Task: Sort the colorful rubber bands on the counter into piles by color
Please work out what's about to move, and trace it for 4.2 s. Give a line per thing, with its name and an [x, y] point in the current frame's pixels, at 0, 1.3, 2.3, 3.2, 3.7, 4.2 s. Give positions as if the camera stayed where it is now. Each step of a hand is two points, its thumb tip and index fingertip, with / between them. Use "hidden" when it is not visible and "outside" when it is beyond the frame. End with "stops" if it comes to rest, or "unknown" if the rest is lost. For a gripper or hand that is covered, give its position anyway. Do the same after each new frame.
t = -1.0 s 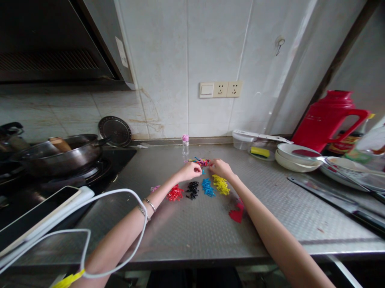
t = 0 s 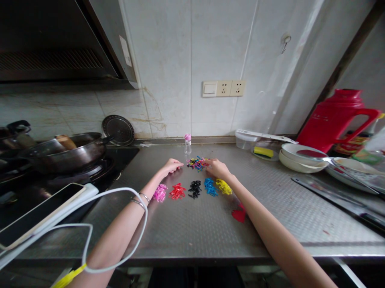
left hand: [185, 165]/[182, 167] [184, 166]/[182, 168] [184, 167]/[182, 168] [184, 167]/[182, 168] [195, 171]/[196, 171] [201, 169]/[200, 170]
right hand: [208, 168]/[203, 162] [209, 167]/[208, 166] [213, 173]/[209, 173] [212, 173]/[208, 173] [214, 163]/[214, 165] [215, 162]/[215, 164]

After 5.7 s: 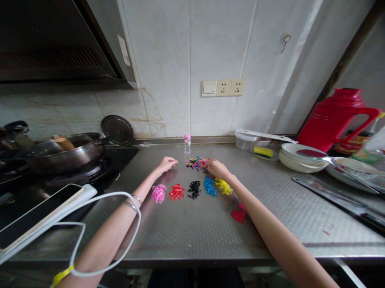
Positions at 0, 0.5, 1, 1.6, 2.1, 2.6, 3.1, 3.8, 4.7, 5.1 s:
blue rubber band: hidden hidden hidden hidden [195, 165] [196, 169] [209, 183] hidden hidden hidden
left hand: [178, 161]/[178, 164] [177, 163]/[177, 166] [188, 169]/[189, 170] [198, 169]/[199, 170] [194, 166]/[195, 167] [196, 170]/[197, 171] [207, 184]/[208, 185] [181, 164]/[182, 165] [181, 167]/[182, 169] [181, 167]/[182, 168]
right hand: [209, 168]/[204, 168] [210, 166]/[206, 166] [213, 172]/[209, 173] [213, 169]/[210, 170] [212, 167]/[209, 168] [210, 167]/[206, 167] [211, 169]/[206, 169] [209, 171]/[202, 171] [211, 170]/[204, 169] [203, 174]/[196, 173]

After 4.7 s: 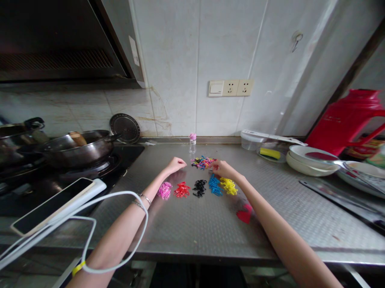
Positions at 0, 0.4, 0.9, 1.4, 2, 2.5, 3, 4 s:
black rubber band: hidden hidden hidden [194, 164] [193, 165] [198, 168] [200, 171] hidden
left hand: [186, 166]/[187, 167] [187, 166]/[188, 167] [191, 167]/[191, 168] [194, 165]/[194, 166] [190, 164]/[192, 165] [197, 170]/[198, 170] [199, 173]/[200, 174] [191, 164]/[191, 165]
right hand: [216, 170]/[209, 168] [209, 174]/[201, 172] [210, 168]/[206, 167] [211, 167]/[208, 167] [213, 167]/[209, 166] [211, 168]/[207, 167] [216, 167]/[213, 166] [218, 168]/[213, 169]

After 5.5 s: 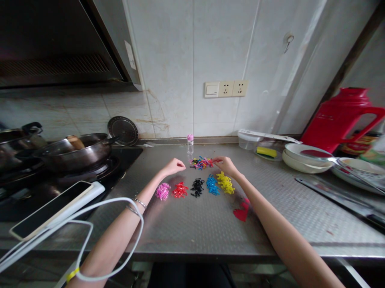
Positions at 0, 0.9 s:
red rubber band: [215, 162] [187, 179]
right hand: [215, 162]/[212, 162] [189, 180]/[184, 181]

